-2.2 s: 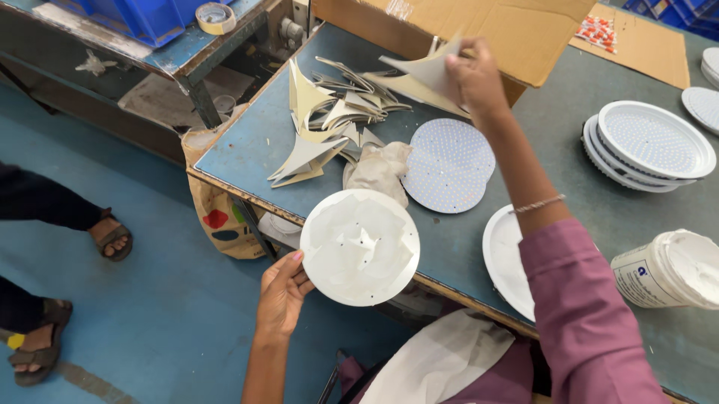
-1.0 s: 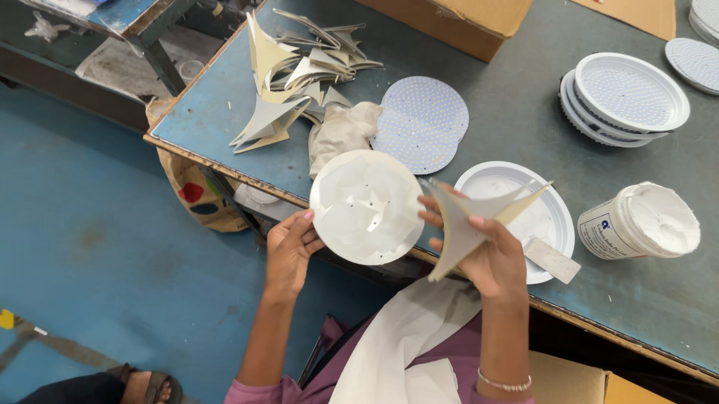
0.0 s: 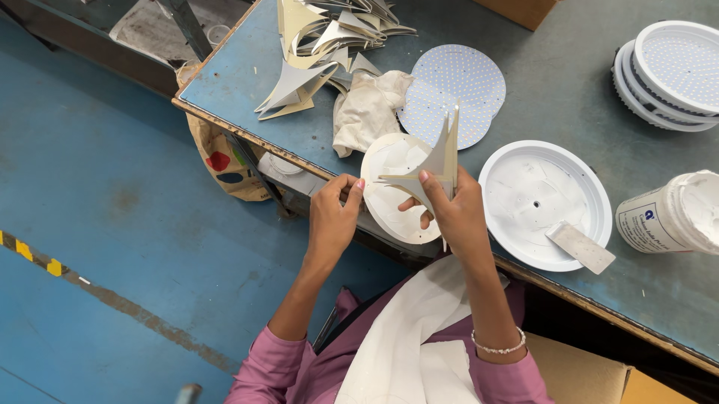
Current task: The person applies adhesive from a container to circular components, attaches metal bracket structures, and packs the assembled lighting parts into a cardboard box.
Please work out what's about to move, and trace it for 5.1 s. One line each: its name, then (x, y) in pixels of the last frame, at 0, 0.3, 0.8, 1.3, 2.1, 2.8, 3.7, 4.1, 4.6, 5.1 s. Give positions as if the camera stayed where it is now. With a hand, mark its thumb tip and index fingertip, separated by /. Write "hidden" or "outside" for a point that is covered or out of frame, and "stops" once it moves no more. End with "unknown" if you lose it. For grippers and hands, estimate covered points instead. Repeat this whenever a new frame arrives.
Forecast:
round LED circuit board: (401, 189) (400, 186) (400, 185) (398, 185) (395, 195) (372, 184) outside outside (595, 177) (553, 208)
bunch of triangular board offcuts: (434, 171) (422, 162) (420, 160) (416, 160) (418, 38) (351, 25) stops
flat metal scraper: (581, 248) (581, 248) (581, 248) (581, 248) (581, 248) (581, 248) (640, 264) (606, 231) (536, 164) (440, 177)
left hand: (362, 177)/(362, 188) (360, 175)/(363, 190) (361, 175)/(362, 189) (362, 175)/(362, 189) (348, 185)/(351, 199) (308, 181)/(316, 193) (601, 285)/(606, 249) (597, 246)/(611, 243) (461, 135)/(457, 133) (394, 158)/(388, 155)
right hand: (423, 171)/(419, 170) (410, 166)/(410, 162) (409, 165)/(411, 159) (403, 165)/(407, 158) (400, 46)/(414, 39) (439, 109)/(428, 120) outside outside (617, 227)/(629, 226) (537, 275)/(545, 249)

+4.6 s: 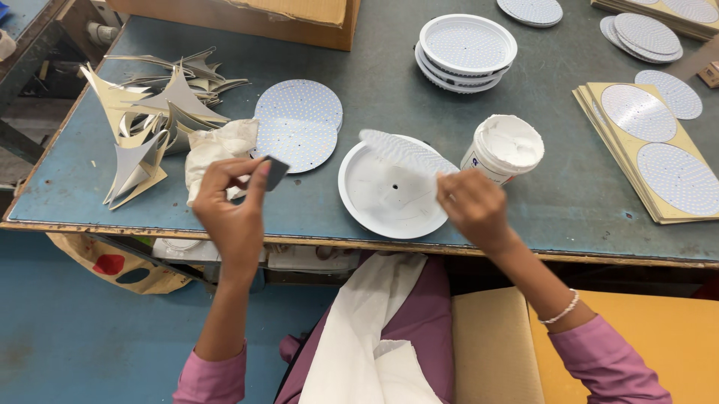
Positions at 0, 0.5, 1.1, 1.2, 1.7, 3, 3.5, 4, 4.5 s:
round LED circuit board: (407, 154) (396, 189) (394, 161) (394, 154) (466, 7) hidden (481, 59) hidden hidden
round white light housing: (394, 189) (397, 192) (397, 164) (397, 157) (468, 9) hidden (478, 63) hidden hidden
flat metal scraper: (271, 173) (239, 206) (239, 201) (238, 202) (227, 196) hidden hidden (280, 201) (255, 214)
round white light housing: hidden hidden hidden hidden hidden (680, 356) outside (570, 394) (413, 219)
left hand: (266, 163)/(263, 163) (232, 201)/(227, 199) (227, 202)/(223, 200) (225, 204)/(220, 202) (224, 210)/(219, 206) unknown
right hand: (438, 185)/(442, 182) (407, 247)/(404, 224) (407, 205)/(397, 190) (414, 192)/(403, 178) (458, 38)/(455, 41) (633, 346)/(704, 353) outside unknown

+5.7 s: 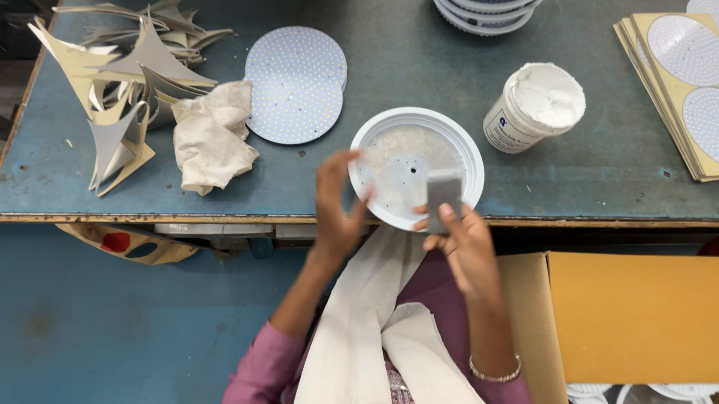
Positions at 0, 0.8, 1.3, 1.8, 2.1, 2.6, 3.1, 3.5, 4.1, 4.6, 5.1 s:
flat metal scraper: (444, 200) (440, 200) (457, 165) (434, 162) (432, 189) (572, 75) (553, 85) (548, 85) (569, 76) (475, 126) (433, 162)
left hand: (379, 195)/(366, 169) (389, 132)/(399, 121) (376, 130)/(389, 120) (368, 128)/(379, 114) (366, 129)/(382, 116) (363, 128)/(380, 115) (363, 126)/(380, 115) (363, 127)/(380, 115) (367, 131)/(381, 116) (369, 126)/(381, 114) (377, 133)/(384, 115)
right hand: (445, 206)/(430, 203) (442, 205)/(453, 196) (459, 167)/(469, 154) (444, 165)/(432, 154) (442, 189)/(431, 179) (572, 82)/(582, 69) (560, 94)/(549, 80) (543, 99)/(546, 69) (566, 77)/(580, 65) (483, 136)/(481, 117) (440, 195)/(432, 175)

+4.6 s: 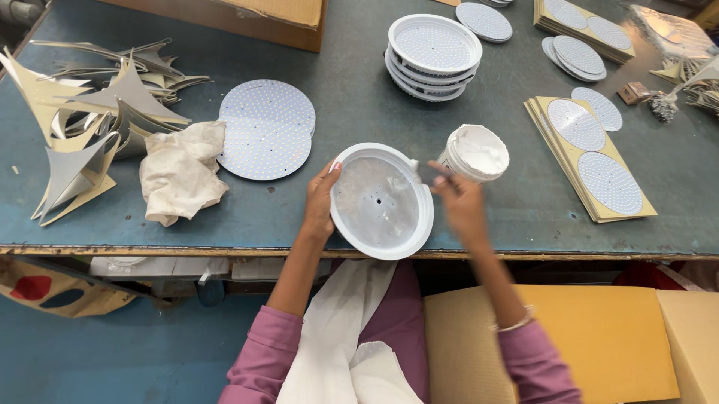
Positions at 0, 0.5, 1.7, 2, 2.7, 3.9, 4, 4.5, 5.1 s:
flat metal scraper: (430, 172) (396, 201) (434, 182) (405, 192) (418, 227) (416, 229) (446, 209) (403, 267) (410, 224)
round white light housing: (381, 201) (384, 206) (416, 210) (410, 203) (405, 199) (422, 214) (416, 217) (412, 219) (410, 222)
left hand: (339, 167)/(349, 158) (348, 173)/(353, 158) (411, 181)/(412, 161) (398, 161)/(404, 148) (388, 150)/(398, 144) (404, 185)/(406, 166) (397, 185)/(400, 167) (390, 190)/(393, 172) (387, 196)/(389, 176)
right hand: (437, 180)/(435, 165) (403, 230)/(395, 212) (423, 183)/(426, 172) (406, 218)/(394, 194) (436, 243)/(422, 224) (415, 231)/(415, 229) (438, 215)/(435, 210) (409, 269)/(402, 250) (415, 231)/(417, 212)

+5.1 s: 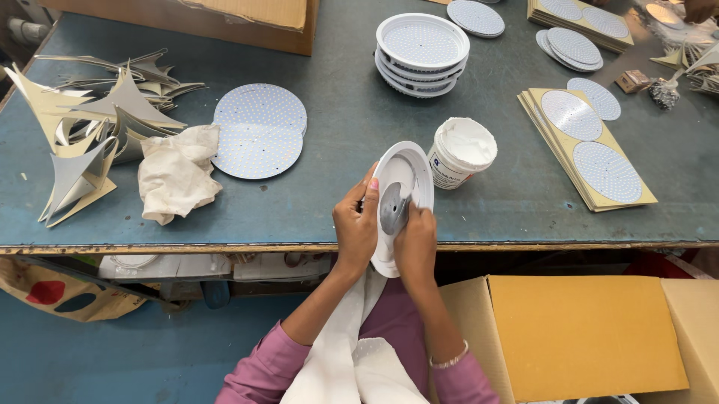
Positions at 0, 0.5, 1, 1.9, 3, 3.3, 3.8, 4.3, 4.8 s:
flat metal scraper: (404, 213) (419, 190) (419, 224) (416, 184) (391, 258) (426, 228) (389, 252) (385, 263) (443, 198)
left hand: (375, 183)/(377, 165) (372, 184)/(374, 166) (371, 184)/(373, 166) (370, 184)/(372, 167) (363, 184)/(367, 167) (365, 188)/(367, 171) (360, 191)/(362, 173) (346, 182)/(353, 170) (351, 183)/(355, 170)
right hand: (409, 220)/(411, 202) (428, 198)/(421, 181) (417, 231)/(407, 213) (419, 189)/(412, 173) (398, 259)/(388, 239) (425, 230)/(421, 217) (385, 252)/(388, 248) (392, 260)/(368, 242) (437, 201)/(434, 188)

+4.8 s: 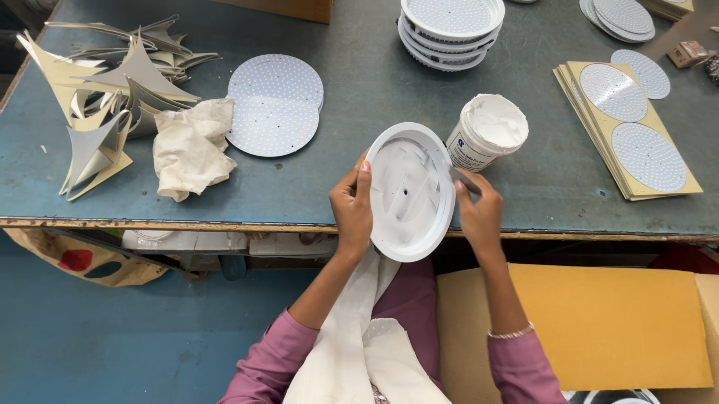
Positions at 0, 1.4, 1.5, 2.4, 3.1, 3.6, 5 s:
flat metal scraper: (463, 182) (453, 174) (447, 165) (444, 189) (442, 179) (433, 210) (453, 172)
round white light housing: (408, 192) (416, 199) (417, 199) (416, 199) (415, 201) (411, 201) (391, 172)
left hand: (365, 164)/(371, 150) (380, 175)/(388, 161) (380, 175)/(389, 159) (374, 173)/(382, 161) (372, 176)/(379, 164) (370, 172)/(379, 161) (337, 140)/(351, 138)
right hand: (457, 184)/(455, 170) (440, 176)/(443, 173) (439, 165)/(442, 166) (450, 199)/(452, 184) (450, 192)/(448, 173) (431, 216)/(429, 199) (446, 176)/(450, 164)

